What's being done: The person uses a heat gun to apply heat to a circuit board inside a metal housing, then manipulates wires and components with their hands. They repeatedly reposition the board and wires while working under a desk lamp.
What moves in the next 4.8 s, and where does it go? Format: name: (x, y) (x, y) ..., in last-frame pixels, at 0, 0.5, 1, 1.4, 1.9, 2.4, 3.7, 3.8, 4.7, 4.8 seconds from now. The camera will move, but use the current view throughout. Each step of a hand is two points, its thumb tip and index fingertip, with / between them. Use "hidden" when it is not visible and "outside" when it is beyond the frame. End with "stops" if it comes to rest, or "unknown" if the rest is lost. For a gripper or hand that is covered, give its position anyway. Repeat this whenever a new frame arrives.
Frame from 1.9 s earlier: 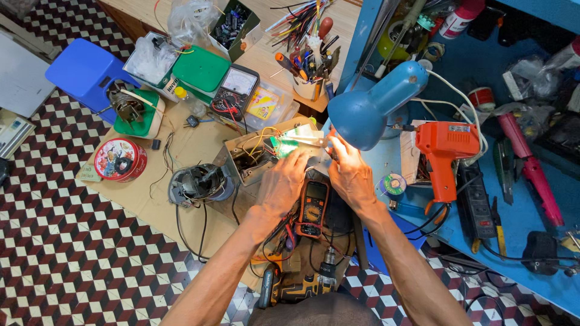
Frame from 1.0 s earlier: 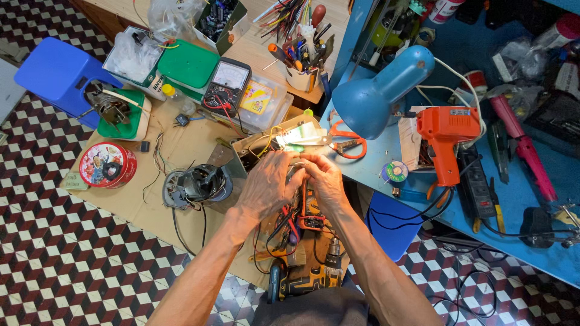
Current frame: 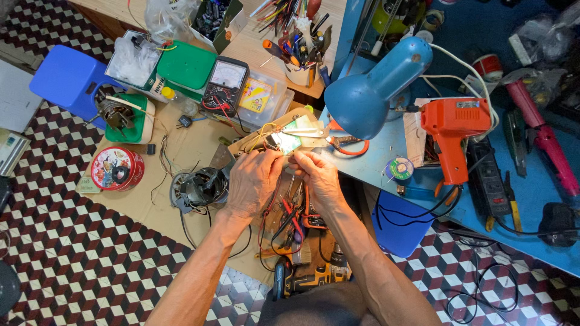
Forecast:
orange soldering gun: (453, 127) (453, 127) (453, 127) (453, 127) (453, 127) (450, 125) (514, 183) (502, 166) (485, 147) (478, 146)
thin electrical wire: (288, 155) (289, 161) (283, 157) (280, 159) (275, 157) (271, 155) (273, 152) stops
left hand: (281, 160)/(278, 159) (281, 166)/(280, 164) (280, 170)/(280, 158) (281, 168)/(277, 168) (280, 163)/(274, 169) (275, 160)/(268, 160) (280, 158)/(274, 157) stops
right hand: (301, 155)/(293, 155) (300, 157)/(296, 157) (289, 155)/(291, 162) (284, 153)/(286, 164) (387, 188)/(380, 183) (438, 151)/(464, 142) (467, 187)/(466, 185) (462, 174)/(462, 177) (452, 161)/(457, 165) (447, 161)/(452, 164)

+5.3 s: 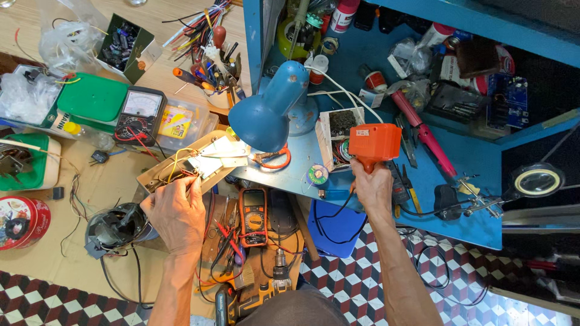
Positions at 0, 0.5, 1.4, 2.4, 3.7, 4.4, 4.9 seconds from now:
orange soldering gun: (374, 145) (373, 145) (360, 206) (356, 200) (354, 199) (334, 201) (287, 186)
right hand: (352, 161)/(360, 164) (350, 162)/(355, 168) (342, 219)/(340, 219) (337, 212)/(336, 213) (336, 211)/(335, 209) (316, 217)/(312, 213) (270, 209)/(268, 208)

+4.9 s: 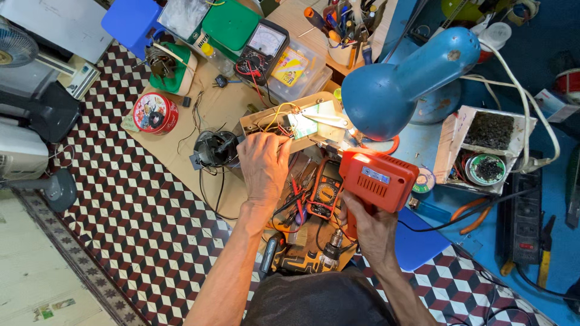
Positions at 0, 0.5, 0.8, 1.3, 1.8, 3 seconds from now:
orange soldering gun: (376, 182) (367, 173) (366, 173) (363, 169) (360, 168) (355, 166)
right hand: (347, 196)/(345, 194) (341, 189)/(340, 184) (340, 190)/(339, 185) (336, 184)/(334, 180) (334, 183)/(333, 179) (330, 182)/(330, 179)

